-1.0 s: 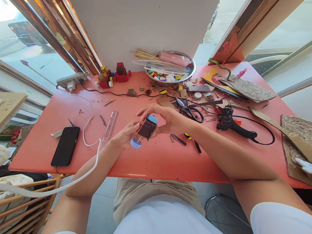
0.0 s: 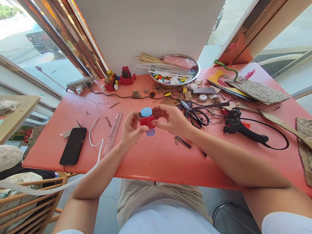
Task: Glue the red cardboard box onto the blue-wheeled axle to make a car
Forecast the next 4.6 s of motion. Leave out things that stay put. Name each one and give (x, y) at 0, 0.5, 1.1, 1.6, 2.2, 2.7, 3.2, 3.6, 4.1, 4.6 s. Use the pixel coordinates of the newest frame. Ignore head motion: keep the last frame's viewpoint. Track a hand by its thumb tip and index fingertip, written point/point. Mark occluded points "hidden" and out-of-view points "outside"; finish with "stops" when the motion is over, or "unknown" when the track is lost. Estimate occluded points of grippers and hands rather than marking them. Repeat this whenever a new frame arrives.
red cardboard box: (147, 120) (149, 129) (148, 122) (145, 118) (116, 102) (119, 103) (132, 111) (141, 115) (143, 119) (144, 119)
blue-wheeled axle with cardboard bracket: (148, 122) (151, 129) (151, 123) (148, 122) (120, 104) (116, 102) (136, 114) (143, 119) (147, 122) (147, 123)
black scissors: (194, 114) (194, 114) (194, 114) (194, 114) (194, 114) (193, 116) (205, 89) (178, 119) (164, 131) (163, 132)
left hand: (149, 127)/(141, 118) (142, 128)/(137, 128) (158, 132)/(148, 121) (146, 123)/(144, 117) (108, 99)/(116, 106) (111, 101)/(116, 105) (131, 115)/(131, 107) (138, 116)/(139, 116) (143, 121)/(145, 108) (143, 123)/(143, 106)
right hand: (148, 123)/(146, 116) (152, 131)/(147, 124) (151, 124)/(147, 118) (165, 97)/(167, 103) (236, 73)/(225, 79) (190, 119)/(201, 117) (202, 96)/(202, 95) (163, 120)/(175, 123) (157, 137)/(161, 133) (157, 135)/(162, 133)

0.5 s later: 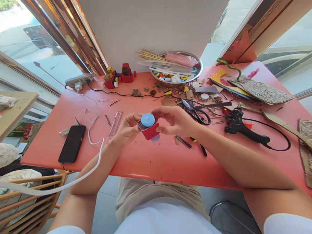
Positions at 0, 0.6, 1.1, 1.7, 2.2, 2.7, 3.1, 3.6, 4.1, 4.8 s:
red cardboard box: (149, 128) (148, 120) (145, 116) (115, 100) (119, 100) (132, 109) (141, 113) (143, 117) (144, 117) (147, 121)
blue-wheeled axle with cardboard bracket: (151, 128) (151, 121) (148, 120) (120, 101) (116, 100) (136, 112) (143, 117) (147, 120) (147, 121) (147, 123)
black scissors: (195, 112) (195, 112) (195, 112) (195, 112) (194, 115) (207, 88) (179, 118) (164, 130) stops
left hand: (142, 127)/(136, 126) (158, 130)/(148, 120) (147, 122)/(144, 115) (107, 97)/(115, 104) (111, 98)/(116, 103) (131, 113)/(131, 105) (139, 114)/(139, 114) (143, 119)/(145, 106) (143, 121)/(144, 104) (147, 126)/(147, 122)
right hand: (152, 130)/(147, 122) (151, 122)/(147, 117) (166, 95)/(168, 102) (241, 71)/(229, 77) (190, 118)/(202, 116) (203, 95)/(204, 94) (163, 119)/(176, 122) (156, 136)/(161, 132) (157, 134)/(162, 132) (159, 132)/(163, 132)

